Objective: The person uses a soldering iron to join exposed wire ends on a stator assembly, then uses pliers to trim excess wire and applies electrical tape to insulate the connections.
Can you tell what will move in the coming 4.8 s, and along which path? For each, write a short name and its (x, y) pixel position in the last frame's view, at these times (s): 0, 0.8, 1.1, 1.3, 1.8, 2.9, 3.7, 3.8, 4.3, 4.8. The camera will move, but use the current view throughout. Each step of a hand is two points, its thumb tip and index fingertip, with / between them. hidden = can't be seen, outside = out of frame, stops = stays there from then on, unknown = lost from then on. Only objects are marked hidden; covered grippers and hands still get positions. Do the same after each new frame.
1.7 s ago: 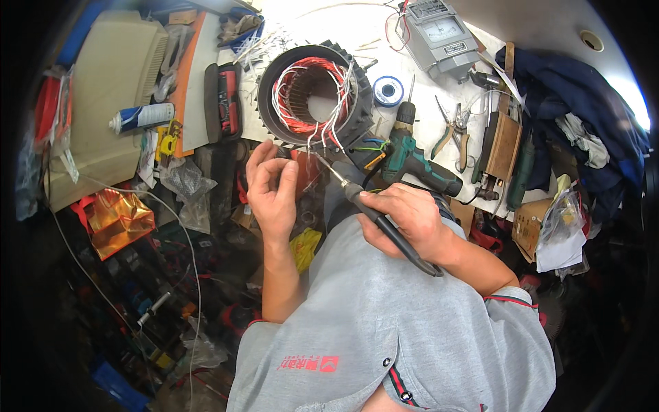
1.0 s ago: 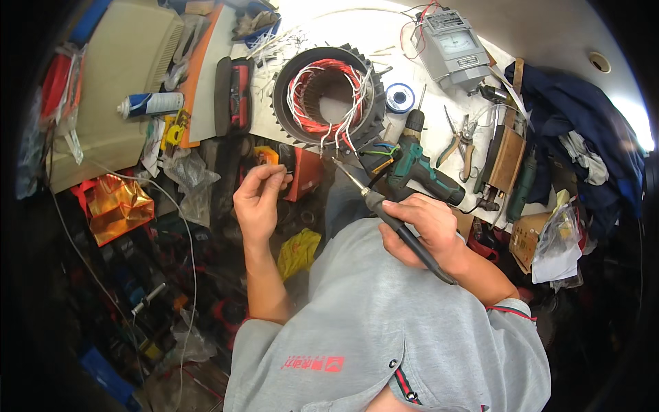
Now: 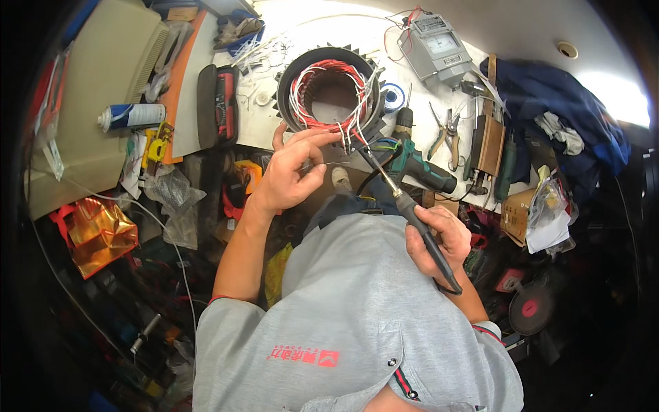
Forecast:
soldering iron with black handle: (413, 216) (416, 192) stops
right hand: (408, 230)/(417, 209) (410, 203)/(409, 180) stops

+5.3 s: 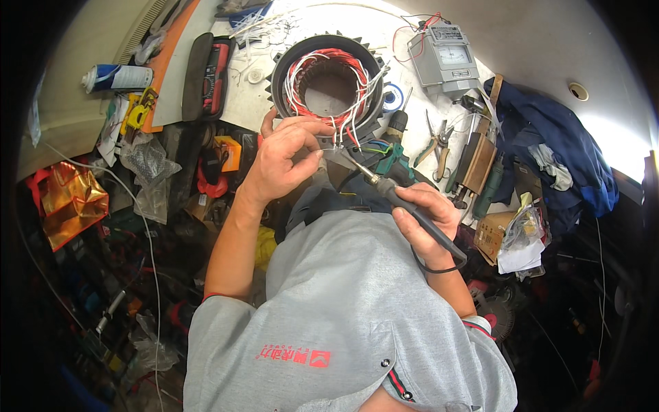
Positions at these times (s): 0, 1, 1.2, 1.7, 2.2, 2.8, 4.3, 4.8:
soldering iron with black handle: (402, 203) (399, 201) (399, 199) (401, 199) (397, 204) (395, 206) (383, 205) (375, 205)
thin piece of solder wire: (329, 148) (328, 144) (328, 144) (327, 146) (325, 148) (326, 148) (295, 145) (290, 146)
left hand: (317, 158)/(313, 157) (314, 152)/(312, 152) (314, 152)/(312, 151) (313, 152)/(311, 151) (314, 154)/(309, 154) (313, 153)/(311, 153) (276, 148)/(275, 143) (271, 149)/(271, 144)
right hand: (393, 213)/(397, 191) (389, 210)/(394, 187) (390, 209)/(394, 185) (393, 209)/(397, 186) (388, 211)/(392, 188) (385, 213)/(390, 191) (372, 212)/(377, 189) (362, 210)/(369, 188)

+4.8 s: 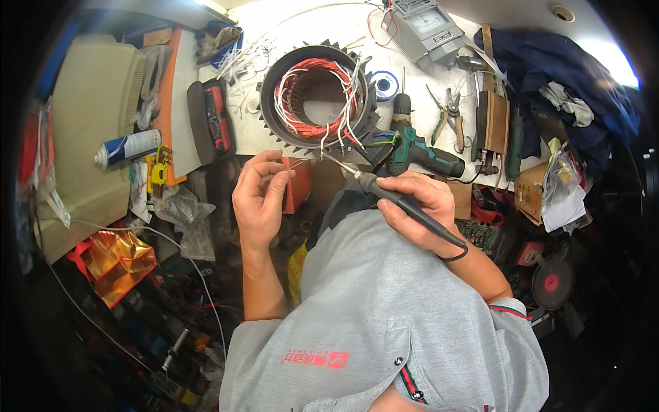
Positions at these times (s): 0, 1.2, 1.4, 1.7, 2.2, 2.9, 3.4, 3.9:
left hand: (283, 171)/(282, 166) (285, 165)/(281, 164) (286, 164)/(282, 163) (289, 163)/(284, 162) (291, 163)/(285, 160) (293, 165)/(286, 163) stops

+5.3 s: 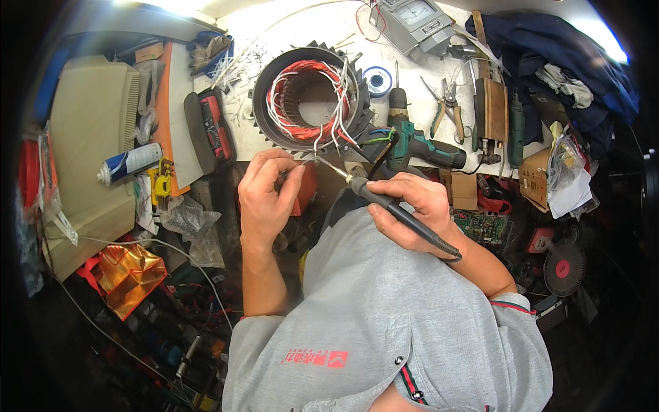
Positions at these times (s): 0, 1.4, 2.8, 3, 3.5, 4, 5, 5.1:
soldering iron with black handle: (384, 202) (385, 202) (393, 211) (437, 216) (484, 251) (515, 238) (492, 103) (493, 102)
thin piece of solder wire: (308, 161) (304, 156) (297, 162) (295, 180) (324, 195) (318, 180) (472, 118) (471, 117)
left hand: (298, 168)/(291, 167) (294, 162)/(288, 162) (287, 172)/(282, 169) (279, 185)/(278, 181) (320, 202)/(320, 195) (323, 201)/(321, 196) (482, 131)/(468, 122) (483, 130)/(469, 121)
right hand: (374, 208)/(374, 186) (374, 208)/(374, 186) (389, 220)/(385, 195) (439, 225)/(445, 196) (477, 236)/(485, 228) (500, 228)/(509, 211) (487, 123)/(475, 99) (487, 123)/(476, 98)

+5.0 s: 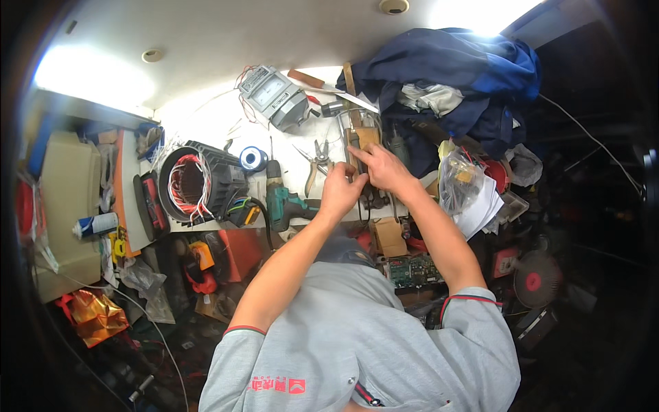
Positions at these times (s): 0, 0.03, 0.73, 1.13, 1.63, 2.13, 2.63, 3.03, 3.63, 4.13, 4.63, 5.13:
thin piece of solder wire: (351, 169) (351, 168) (349, 172) (345, 176) (345, 177) hidden hidden hidden (235, 240) (237, 242) (239, 242) (240, 237)
left hand: (363, 178)/(351, 173) (364, 176)/(350, 172) (358, 174)/(345, 168) (353, 178)/(343, 174) (354, 178)/(343, 175) (355, 182)/(344, 179) (362, 179)/(351, 177) (340, 225)/(333, 216) (238, 249)/(239, 246) (239, 253)/(241, 250) stops
right hand: (370, 168)/(351, 150) (369, 169)/(352, 149) (378, 191)/(378, 193) (375, 189)/(373, 196) (376, 190)/(376, 192) (367, 139)/(362, 126) (370, 137)/(365, 127) (378, 132)/(378, 125) (284, 229)/(284, 219) (243, 219)/(241, 211) (240, 215)/(242, 208) (238, 224)/(243, 215)

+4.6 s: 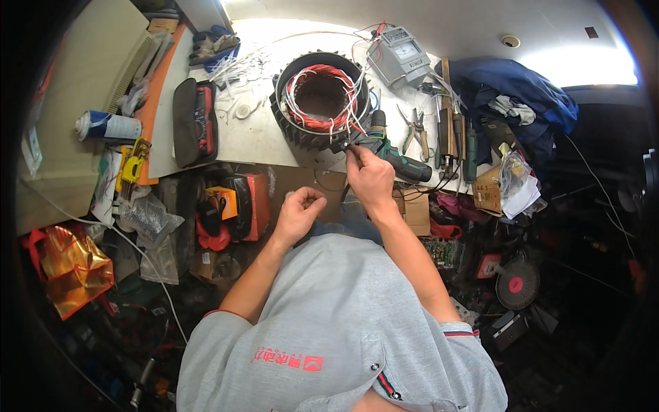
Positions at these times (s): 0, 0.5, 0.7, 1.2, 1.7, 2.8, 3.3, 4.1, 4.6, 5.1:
thin piece of solder wire: (321, 184) (322, 179) (321, 178) (320, 178) (321, 179) (321, 178) (331, 173) hidden hidden hidden
pliers with beige and green handles: (415, 130) (415, 130) (415, 130) (415, 130) (415, 130) (415, 130) (415, 130) (406, 126) (432, 113) (381, 181)
left hand: (323, 199)/(322, 198) (326, 197)/(325, 196) (326, 197)/(326, 196) (326, 197)/(325, 196) (327, 199)/(327, 198) (328, 198)/(327, 197) (330, 176)/(331, 176) (337, 192)/(335, 192) (331, 188)/(329, 188) (338, 168)/(341, 168)
right hand: (350, 152)/(352, 145) (345, 160)/(346, 154) (350, 157)/(345, 152) (352, 156)/(346, 149) (350, 160)/(341, 151) (349, 158)/(346, 146) (352, 163)/(330, 165) (396, 137)/(402, 144) (437, 128)/(430, 130) (393, 210)/(392, 178)

